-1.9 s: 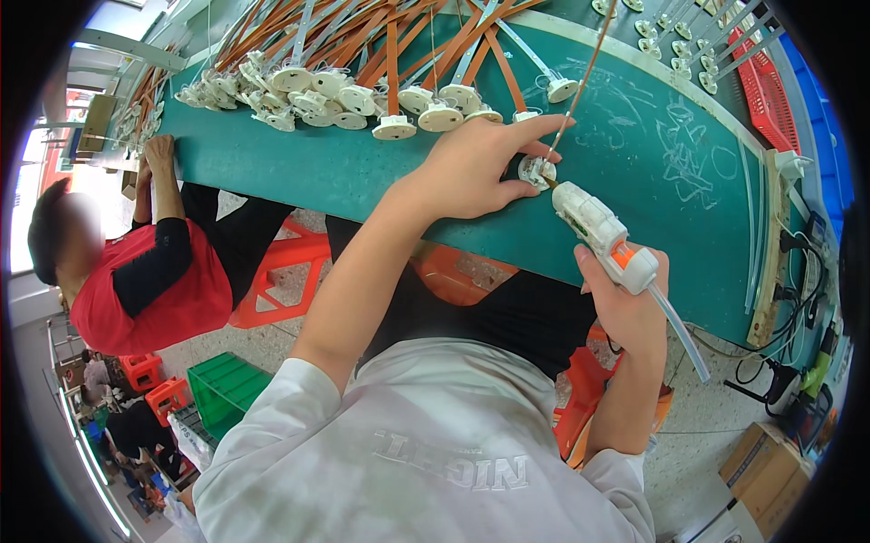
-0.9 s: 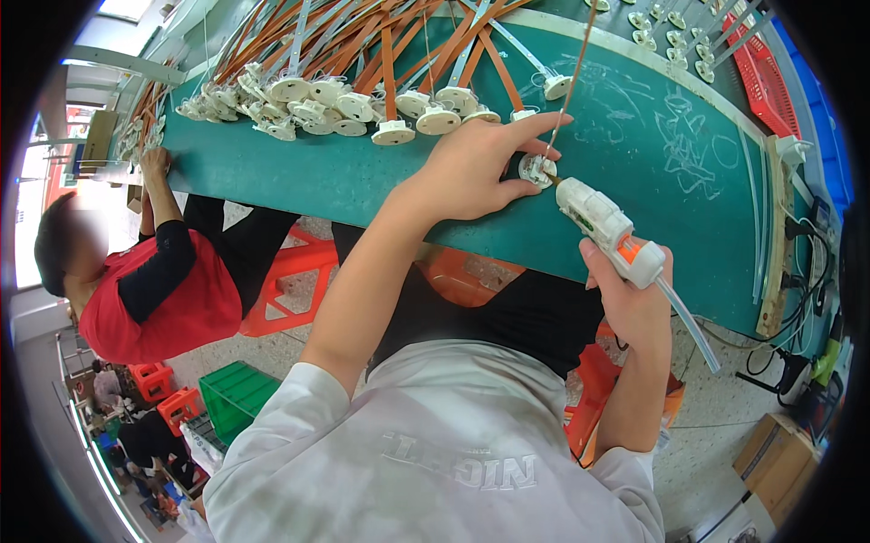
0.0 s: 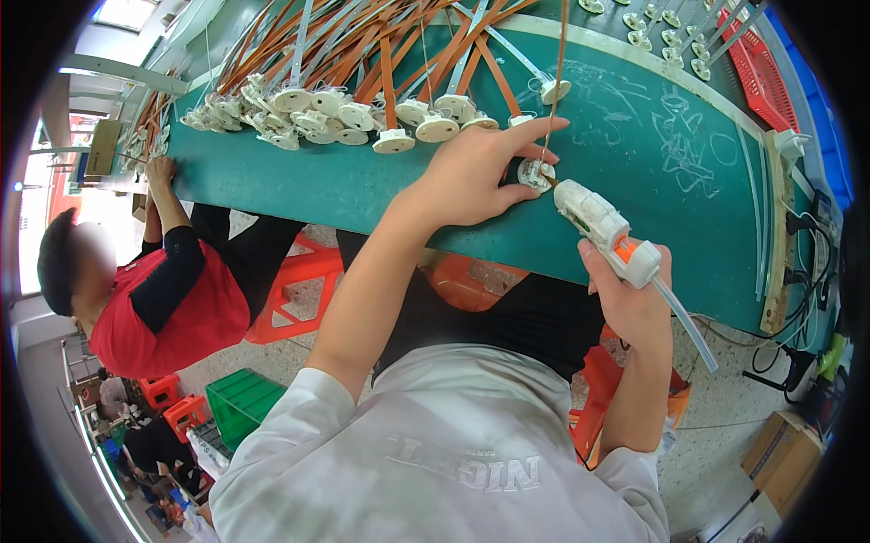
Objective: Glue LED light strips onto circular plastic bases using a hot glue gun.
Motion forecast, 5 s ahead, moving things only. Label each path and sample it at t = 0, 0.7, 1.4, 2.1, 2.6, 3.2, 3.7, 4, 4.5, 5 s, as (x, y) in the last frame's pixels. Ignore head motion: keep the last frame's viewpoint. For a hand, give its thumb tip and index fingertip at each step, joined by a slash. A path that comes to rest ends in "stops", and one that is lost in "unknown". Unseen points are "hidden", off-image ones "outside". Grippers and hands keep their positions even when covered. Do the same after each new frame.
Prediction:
white hot glue gun: (606, 232) (611, 235) (662, 170) (639, 156) stops
LED strip with round white base: (559, 94) (562, 90) (610, 48) (606, 29) outside outside outside outside hidden hidden
orange-backed LED strip with round white base: (427, 77) (427, 77) (427, 77) (427, 77) (427, 77) (427, 77) (440, 47) (524, 110) (618, 88) (633, 130)
right hand: (581, 250)/(606, 246) (590, 249)/(600, 262) (653, 193)/(668, 191) (552, 141)/(561, 139) outside/(639, 9) (596, 12)/(628, 27) (466, 74)/(487, 78) (569, 151)/(581, 171) (563, 165)/(559, 162) (607, 189)/(602, 161)

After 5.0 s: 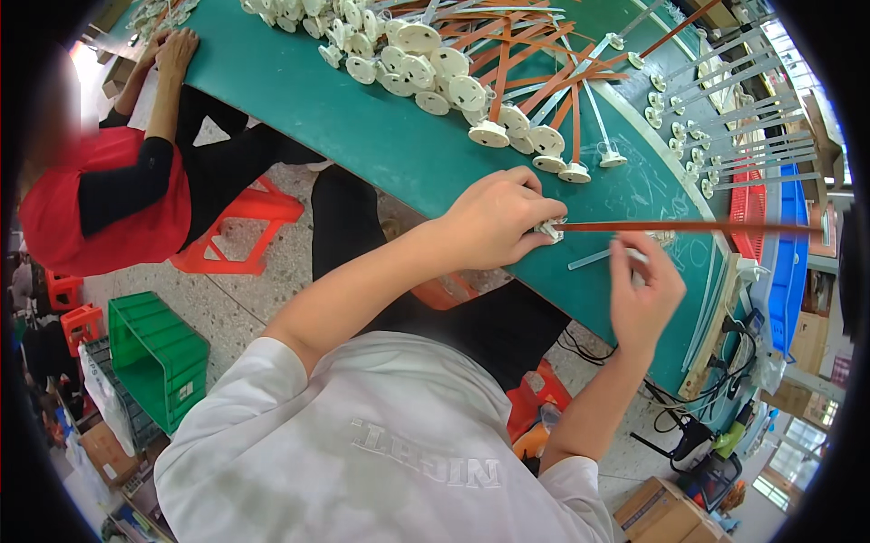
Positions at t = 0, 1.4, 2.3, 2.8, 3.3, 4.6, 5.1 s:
white hot glue gun: (650, 248) (649, 254) (657, 258) (636, 242) (636, 242) (605, 319) (593, 306)
orange-backed LED strip with round white base: (673, 227) (643, 214) (650, 230) (653, 230) (647, 225) stops
left hand: (544, 241)/(562, 213) (549, 242)/(554, 214) (549, 242)/(554, 216) (550, 238)/(554, 213) (550, 242)/(545, 222) (551, 242)/(552, 216) (548, 242)/(555, 217)
right hand: (620, 252)/(627, 231) (642, 284)/(668, 247) (649, 289)/(672, 254) (577, 227)/(588, 210) (573, 224)/(581, 212) (581, 337)/(585, 316) (566, 322)/(571, 302)

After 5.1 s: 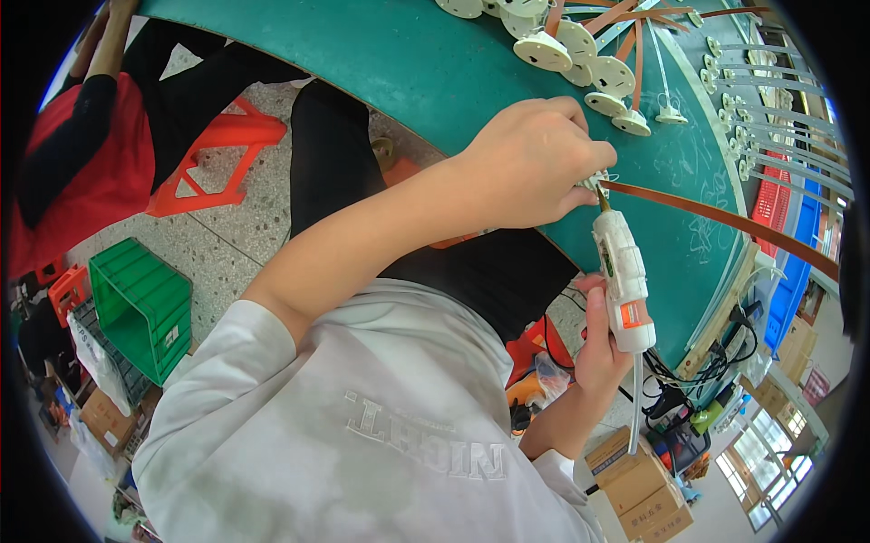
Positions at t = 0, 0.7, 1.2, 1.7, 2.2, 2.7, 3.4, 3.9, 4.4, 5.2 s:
white hot glue gun: (623, 278) (622, 278) (620, 279) (622, 281) (613, 277) (601, 272) (602, 267) (594, 269) (604, 273) (604, 270)
orange-backed LED strip with round white base: (714, 214) (714, 214) (715, 215) (718, 213) (721, 211) (717, 191) (718, 176) (705, 141) (685, 136) (684, 142)
right hand: (592, 292)/(598, 268) (571, 281)/(594, 288) (569, 284)/(593, 292) (570, 285)/(594, 296) (569, 284)/(590, 293) (562, 279)/(587, 277) (564, 278)/(590, 269) (559, 282)/(583, 277) (568, 286)/(591, 284) (570, 284)/(594, 279)

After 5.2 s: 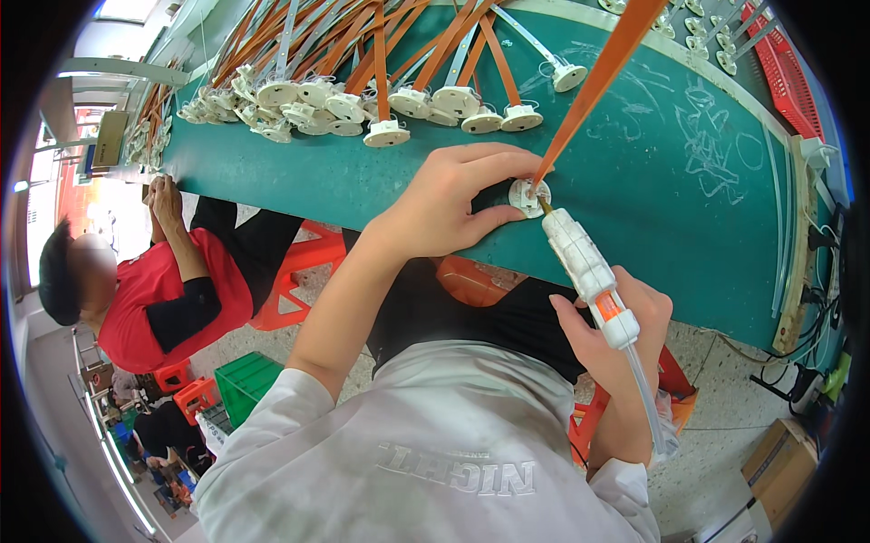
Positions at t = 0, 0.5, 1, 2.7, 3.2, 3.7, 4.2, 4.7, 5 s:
white hot glue gun: (589, 274) (584, 278) (585, 275) (582, 282) (580, 287) (577, 287) (576, 282) (587, 291) (713, 238)
orange-backed LED strip with round white base: (593, 90) (591, 93) hidden hidden (552, 82) (543, 71) (549, 59) (569, 60) (595, 47)
right hand: (564, 302)/(587, 287) (559, 305)/(589, 295) (558, 302)/(588, 302) (554, 307)/(591, 310) (552, 309)/(589, 307) (553, 305)/(585, 301) (554, 296)/(581, 289) (565, 307)/(594, 305) (689, 253)/(704, 260)

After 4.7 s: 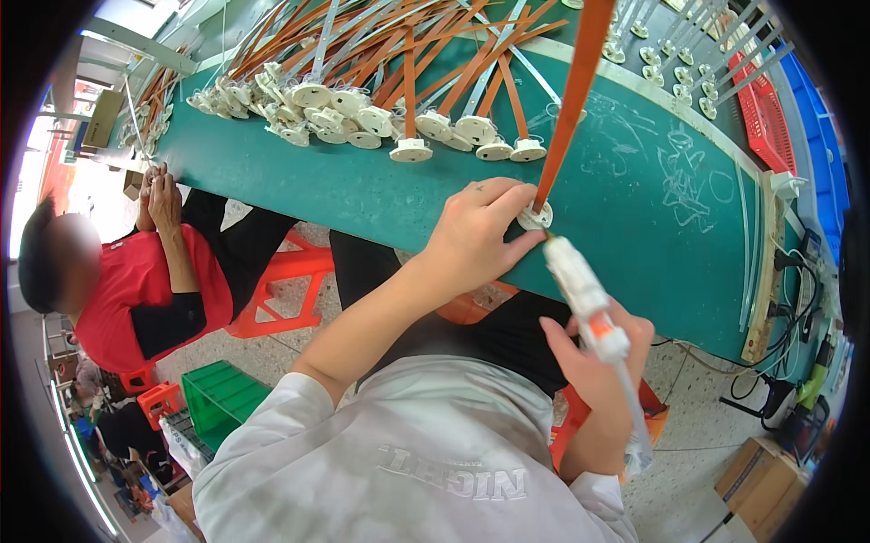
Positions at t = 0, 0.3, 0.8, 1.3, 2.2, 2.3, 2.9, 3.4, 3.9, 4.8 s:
white hot glue gun: (585, 295) (686, 257) (670, 219) stops
orange-backed LED strip with round white base: (574, 103) (597, 94) (647, 107) (631, 125) (781, 124) (780, 126) hidden hidden hidden hidden
left hand: (537, 231)/(534, 195) (537, 234)/(536, 191) (527, 234)/(548, 159) (529, 235)/(532, 142) (537, 253)/(534, 221) (537, 256)/(534, 223) (559, 241)/(566, 236) (539, 188)/(530, 205) (515, 217)/(514, 239) (406, 160)/(402, 181)
right hand: (554, 318)/(580, 316) (663, 274)/(677, 280) (602, 232)/(626, 190) (547, 208)/(549, 184) (733, 124)/(740, 128) (733, 132)/(742, 136) (720, 177)/(731, 183) (449, 235)/(473, 226) (506, 246)/(523, 246) (464, 217)/(484, 219)

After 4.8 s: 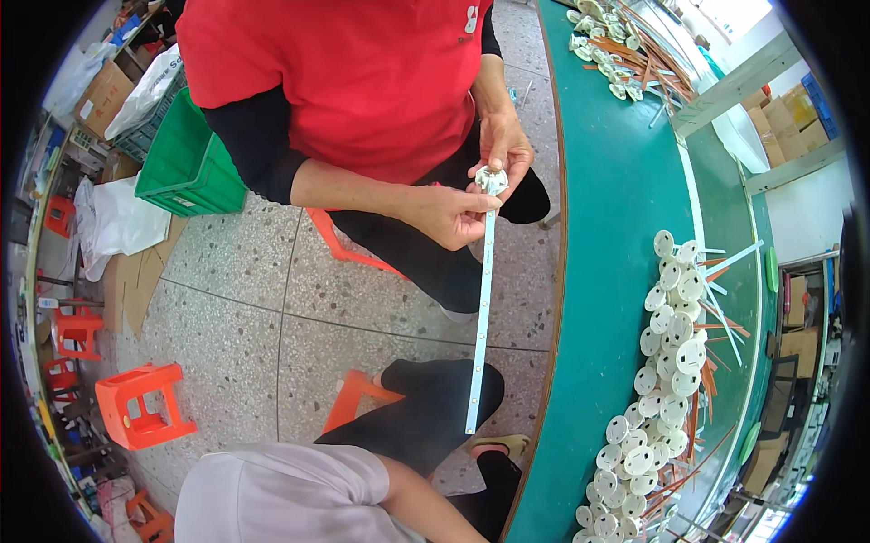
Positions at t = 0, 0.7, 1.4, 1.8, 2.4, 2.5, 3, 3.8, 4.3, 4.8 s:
LED strip with round white base: (688, 472) (688, 472) (688, 472) (688, 472) (688, 472) (688, 472) (688, 472) (699, 518) outside outside
left hand: (565, 531)/(551, 534) outside outside outside outside outside outside outside outside outside
right hand: outside outside outside outside outside outside outside (672, 511)/(661, 525) outside outside

